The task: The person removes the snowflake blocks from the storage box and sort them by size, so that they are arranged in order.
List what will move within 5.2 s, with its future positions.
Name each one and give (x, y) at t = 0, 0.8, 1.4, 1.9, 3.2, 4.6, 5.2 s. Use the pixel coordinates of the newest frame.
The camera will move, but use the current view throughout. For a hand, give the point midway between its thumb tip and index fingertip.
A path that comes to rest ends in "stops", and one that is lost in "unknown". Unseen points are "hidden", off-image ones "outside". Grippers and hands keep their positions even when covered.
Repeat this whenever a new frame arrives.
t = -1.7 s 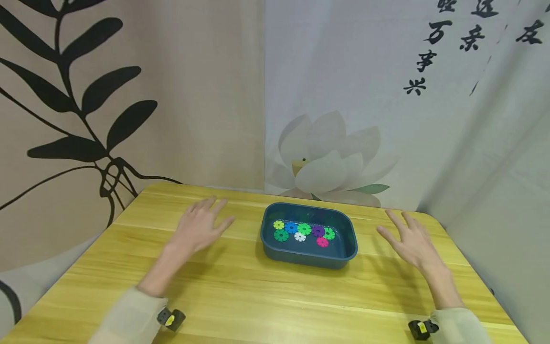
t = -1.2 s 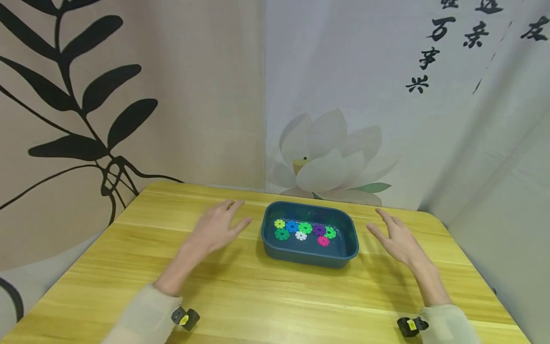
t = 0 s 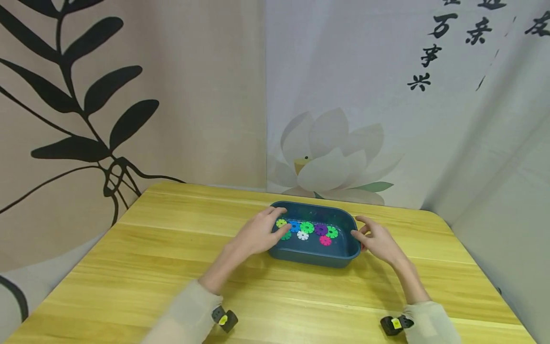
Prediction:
white snowflake block: (302, 235) (302, 235) (302, 235) (307, 241) (294, 217) (253, 219) (261, 224)
left hand: (284, 219) (298, 223) (301, 233) (301, 238) (289, 215) (247, 216) (254, 221)

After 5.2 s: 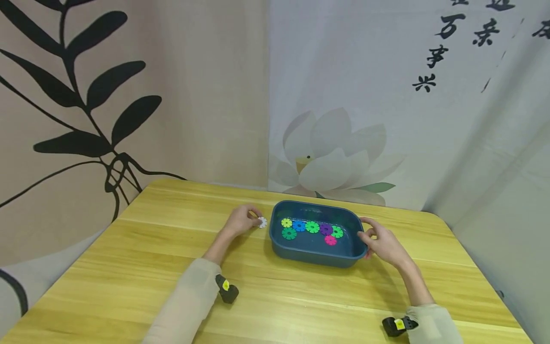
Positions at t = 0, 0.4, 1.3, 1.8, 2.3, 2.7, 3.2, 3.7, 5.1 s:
yellow snowflake block: (286, 223) (286, 223) (286, 223) (286, 223) hidden hidden hidden hidden (300, 217)
left hand: (255, 220) (258, 222) (273, 202) (293, 210) (297, 216) (293, 219) (294, 221) (297, 225) (297, 214)

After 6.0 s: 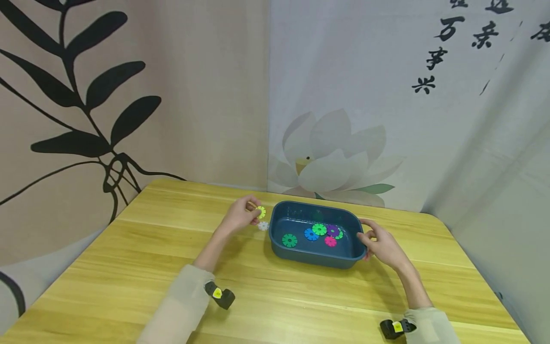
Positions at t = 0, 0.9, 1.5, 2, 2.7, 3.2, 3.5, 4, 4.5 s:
yellow snowflake block: (260, 212) (250, 222) stops
left hand: (256, 210) (244, 221) (245, 219) (254, 208) (285, 208) (306, 222) (318, 231) (326, 241) (324, 242)

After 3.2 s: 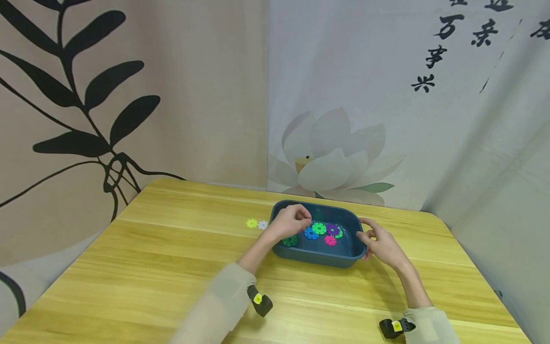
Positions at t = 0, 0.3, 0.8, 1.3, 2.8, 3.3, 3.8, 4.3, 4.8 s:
pink snowflake block: (331, 240) (331, 240) (331, 240) (328, 244) (316, 217) (280, 210) (254, 212) (241, 219) (242, 220)
left hand: (306, 221) (317, 230) (326, 240) (324, 241) (314, 215) (276, 207) (250, 210) (237, 216) (236, 216)

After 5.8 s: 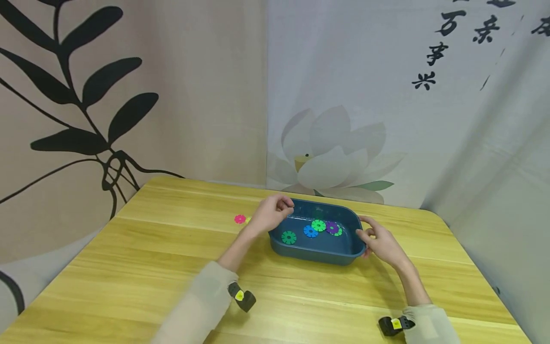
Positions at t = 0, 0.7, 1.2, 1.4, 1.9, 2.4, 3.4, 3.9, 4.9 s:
small green snowflake block: hidden hidden hidden (322, 227) (322, 228) (320, 229) (314, 218) (297, 207) (242, 212)
large light green snowflake block: (319, 226) (319, 226) (320, 228) (321, 233) (321, 237) (312, 243) stops
left hand: (287, 208) (314, 222) (315, 223) (316, 223) (316, 223) (315, 229) (310, 217) (292, 206) (237, 209)

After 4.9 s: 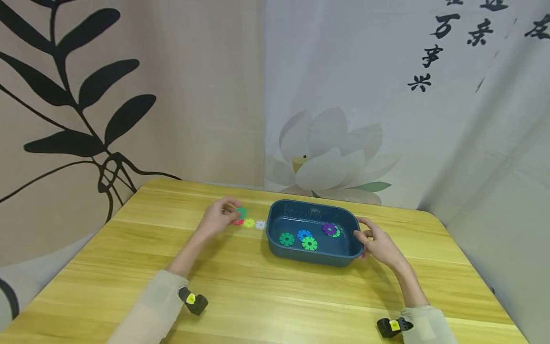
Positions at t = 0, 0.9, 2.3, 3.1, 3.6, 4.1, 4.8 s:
small green snowflake block: (241, 213) (226, 218) stops
large dark green snowflake block: (286, 239) (286, 239) (286, 239) (286, 239) (291, 240) (298, 238) (298, 226)
left hand: (236, 211) (222, 215) (265, 208) (298, 225) (293, 233) (294, 236) (297, 224)

